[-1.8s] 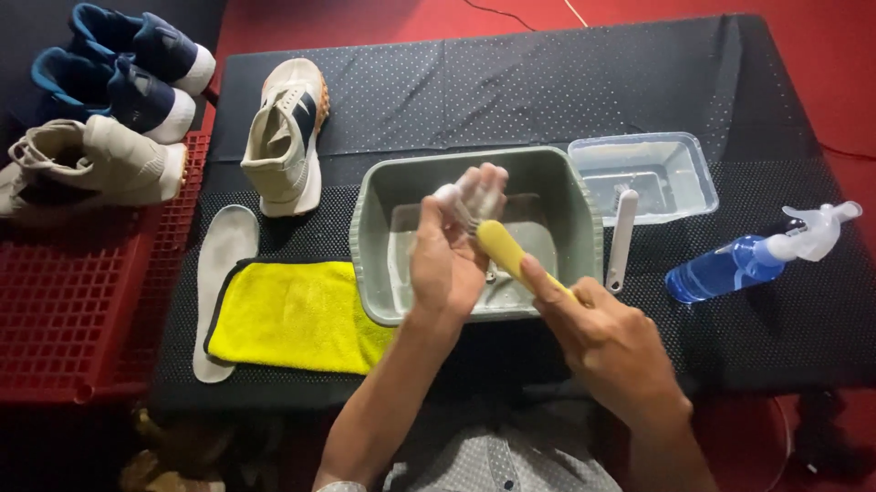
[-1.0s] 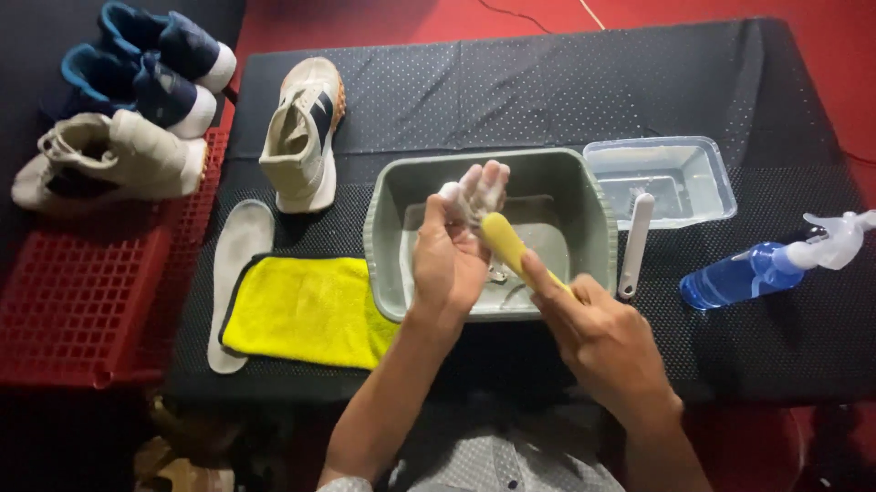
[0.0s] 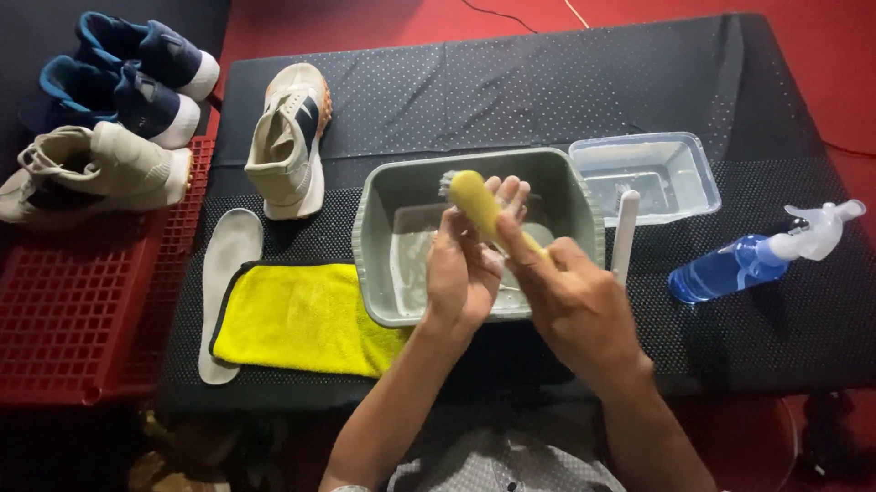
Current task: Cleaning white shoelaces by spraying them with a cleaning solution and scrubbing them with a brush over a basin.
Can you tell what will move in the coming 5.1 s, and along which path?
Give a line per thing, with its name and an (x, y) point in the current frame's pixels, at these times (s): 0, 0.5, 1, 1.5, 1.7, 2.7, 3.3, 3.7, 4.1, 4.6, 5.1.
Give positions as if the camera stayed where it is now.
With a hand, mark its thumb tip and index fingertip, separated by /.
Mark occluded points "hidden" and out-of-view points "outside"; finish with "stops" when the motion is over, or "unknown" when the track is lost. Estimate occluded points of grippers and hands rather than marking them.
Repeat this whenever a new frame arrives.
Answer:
yellow scrub brush: (489, 217) (497, 220) (493, 246) (499, 250) (512, 261) (511, 249) (484, 218) (514, 260) (487, 220) (486, 241) (504, 254)
white shoelace: (489, 249) (484, 247) (467, 245) (465, 242) (467, 243) (465, 240) (484, 248) (472, 243) (489, 255) (476, 261) (463, 245)
left hand: (467, 206)/(498, 182) (452, 199)/(493, 181) (432, 191)/(464, 172) (431, 186)/(461, 166) (438, 189)/(467, 175) (422, 193)/(453, 172) (436, 205)/(487, 181) (441, 195)/(474, 180) (440, 190)/(489, 169) (424, 187)/(467, 165) (423, 185)/(467, 165)
right hand: (520, 268)/(508, 224) (526, 276)/(513, 225) (524, 300)/(506, 249) (531, 303)/(512, 252) (541, 314)/(524, 260) (543, 301)/(526, 248) (509, 269)/(494, 220) (545, 311)/(526, 259) (511, 275)/(500, 224) (515, 292)/(501, 241) (536, 305)/(517, 254)

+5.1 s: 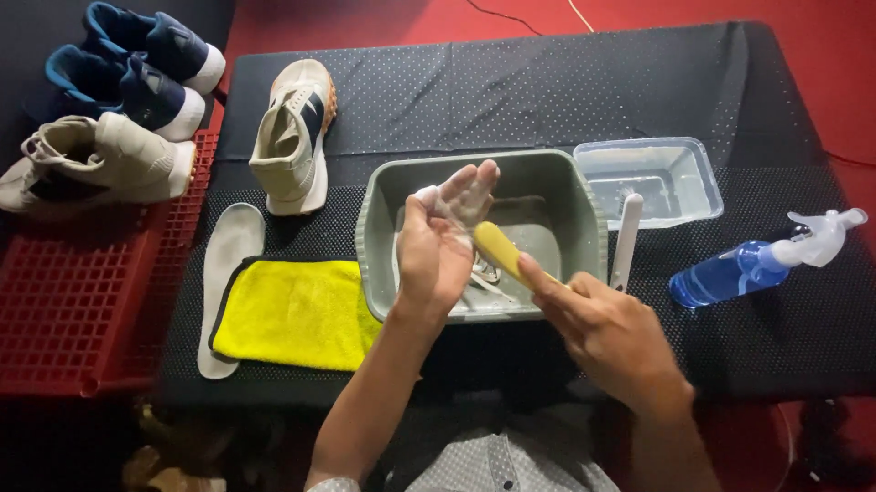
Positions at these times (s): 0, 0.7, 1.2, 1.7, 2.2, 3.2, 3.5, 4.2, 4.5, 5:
yellow scrub brush: (509, 258) (519, 265) (513, 259) (517, 245) (518, 220) (510, 252) (498, 221) (527, 244) (511, 242) (510, 211)
white shoelace: (468, 249) (470, 244) (469, 243) (480, 242) (488, 243) (482, 253) (495, 253) (485, 240) (486, 251) (502, 246)
left hand: (429, 188)/(473, 169) (432, 188)/(472, 169) (428, 195)/(472, 166) (441, 204)/(476, 177) (454, 195)/(502, 182) (437, 192)/(480, 164) (462, 198)/(504, 173) (445, 191)/(487, 168) (449, 190)/(496, 163) (475, 208)/(518, 186)
right hand: (540, 309)/(522, 258) (551, 318)/(536, 266) (543, 313)/(528, 257) (543, 299)/(533, 244) (544, 278)/(535, 225) (537, 305)/(524, 252) (524, 270)/(511, 221) (557, 298)/(542, 247) (540, 295)/(525, 243) (534, 264)/(531, 211)

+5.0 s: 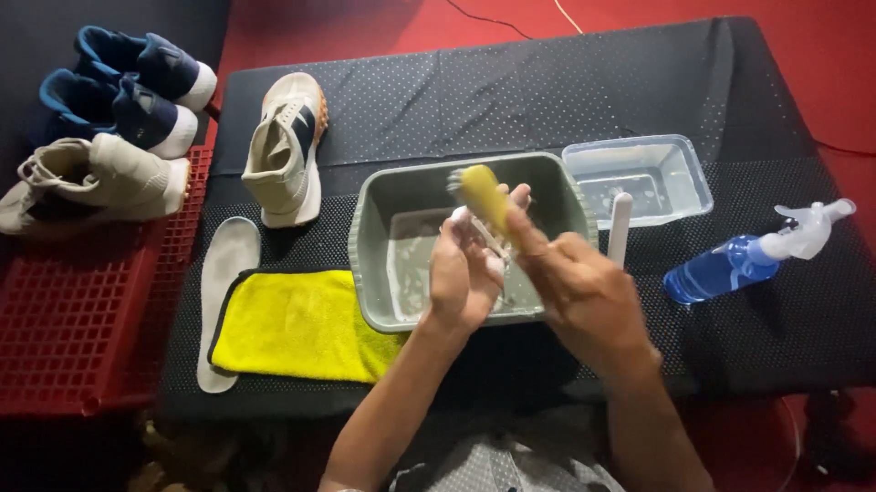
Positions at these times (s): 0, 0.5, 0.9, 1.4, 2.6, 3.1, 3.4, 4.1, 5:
yellow scrub brush: (497, 212) (487, 225) (481, 227) (513, 245) (498, 251) (490, 223) (508, 262) (482, 229) (509, 240)
white shoelace: (493, 247) (486, 262) (485, 265) (471, 245) (464, 249) (483, 251) (469, 251) (484, 260) (480, 251)
left hand: (464, 211)/(507, 186) (439, 194)/(487, 171) (443, 200)/(483, 175) (421, 197)/(464, 172) (417, 197)/(457, 165) (435, 208)/(489, 187) (437, 205)/(473, 178) (438, 204)/(482, 176) (442, 204)/(488, 179)
right hand: (522, 264)/(516, 211) (518, 275)/(502, 224) (513, 277)/(497, 225) (548, 297)/(531, 247) (532, 300)/(510, 251) (519, 278)/(509, 232) (544, 313)/(525, 264) (511, 279)/(497, 227) (541, 292)/(522, 245)

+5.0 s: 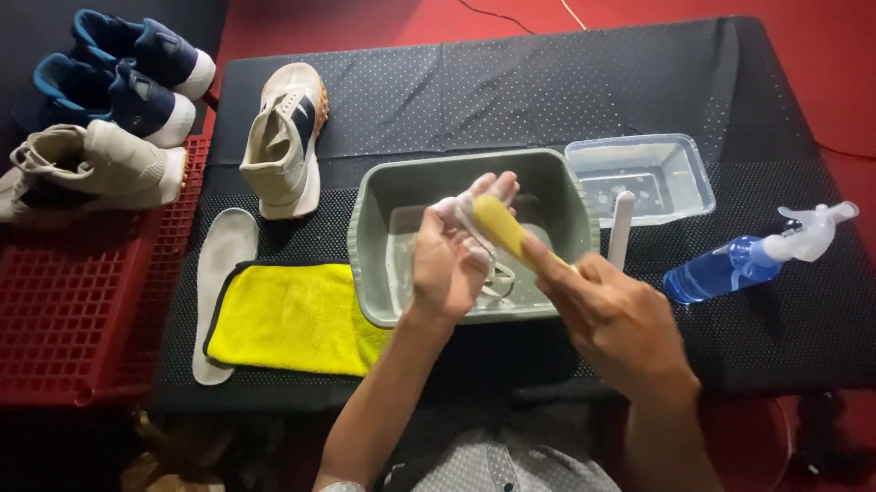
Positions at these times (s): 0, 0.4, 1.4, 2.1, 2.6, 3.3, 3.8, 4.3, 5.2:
yellow scrub brush: (512, 236) (508, 249) (518, 258) (489, 223) (496, 229) (488, 215) (497, 230) (499, 247) (497, 212)
white shoelace: (482, 246) (475, 248) (474, 242) (492, 255) (495, 260) (493, 251) (489, 260) (474, 253) (490, 241)
left hand: (445, 198)/(492, 174) (425, 195)/(476, 167) (431, 188)/(476, 162) (455, 202)/(513, 177) (453, 192)/(507, 169) (467, 201)/(523, 176) (454, 193)/(500, 163) (435, 187)/(483, 159) (441, 190)/(511, 176)
right hand: (543, 289)/(525, 242) (544, 300)/(527, 250) (554, 311)/(536, 261) (522, 274)/(505, 227) (526, 281)/(512, 232) (515, 270)/(504, 219) (527, 285)/(511, 234) (530, 299)/(513, 249) (527, 265)/(515, 218)

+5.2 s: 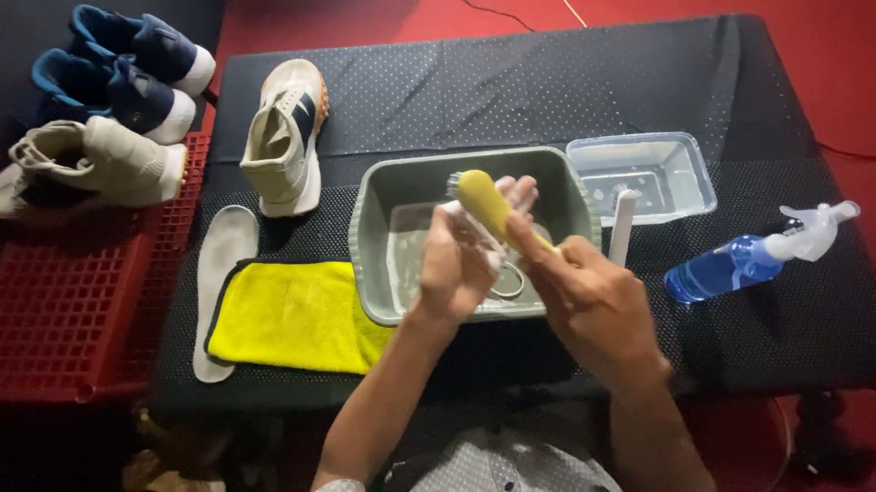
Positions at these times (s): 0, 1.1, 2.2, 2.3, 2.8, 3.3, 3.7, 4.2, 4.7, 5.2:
yellow scrub brush: (497, 216) (500, 218) (509, 253) (515, 260) (480, 218) (479, 230) (473, 225) (526, 238) (512, 234) (490, 226)
white shoelace: (490, 245) (485, 249) (465, 244) (469, 244) (486, 257) (483, 264) (484, 262) (480, 246) (487, 249) (487, 258)
left hand: (440, 194)/(510, 180) (452, 200)/(500, 180) (425, 192)/(471, 161) (428, 194)/(475, 166) (448, 200)/(507, 181) (436, 197)/(487, 170) (419, 198)/(493, 175) (438, 201)/(479, 174) (456, 208)/(502, 182) (438, 195)/(505, 177)
right hand: (527, 268)/(514, 222) (532, 273)/(519, 228) (542, 304)/(522, 255) (548, 311)/(529, 259) (510, 272)/(496, 225) (514, 280)/(497, 231) (508, 275)/(488, 229) (559, 295)/(548, 245) (546, 288)/(529, 238) (531, 276)/(511, 231)

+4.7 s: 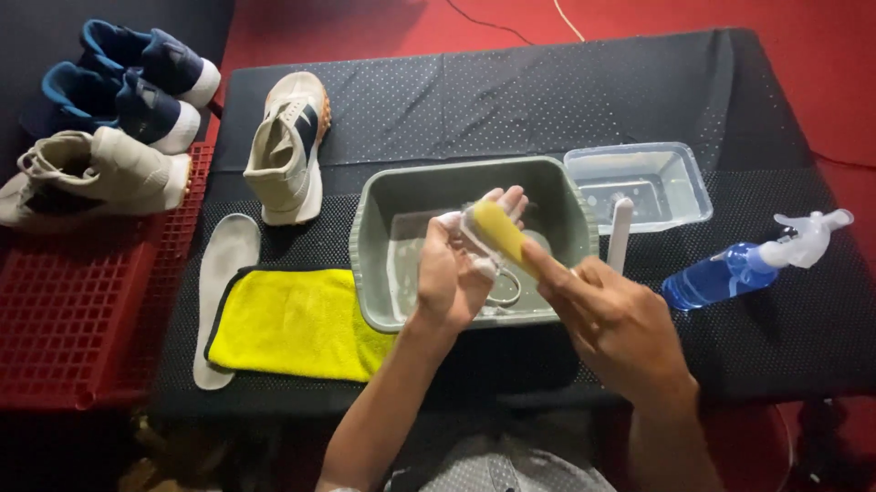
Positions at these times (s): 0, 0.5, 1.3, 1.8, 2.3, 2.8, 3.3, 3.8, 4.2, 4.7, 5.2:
yellow scrub brush: (512, 241) (490, 233) (489, 246) (497, 261) (497, 255) (480, 224) (488, 239) (492, 252) (522, 261) (504, 250) (500, 231)
white shoelace: (487, 256) (487, 264) (483, 270) (469, 268) (473, 265) (490, 261) (485, 269) (469, 264) (479, 253) (474, 254) (488, 254)
left hand: (457, 215)/(503, 190) (439, 202)/(505, 184) (443, 210)/(480, 177) (430, 206)/(473, 176) (429, 198)/(479, 169) (449, 207)/(507, 186) (434, 202)/(490, 175) (422, 198)/(475, 168) (437, 203)/(483, 182) (433, 206)/(477, 181) (451, 209)/(501, 187)
right hand: (545, 294)/(529, 245) (530, 282)/(511, 237) (521, 295)/(506, 247) (534, 309)/(514, 261) (535, 305)/(514, 260) (512, 276)/(498, 229) (521, 292)/(504, 243) (525, 303)/(508, 259) (558, 315)/(542, 265) (542, 303)/(523, 255) (535, 286)/(520, 237)

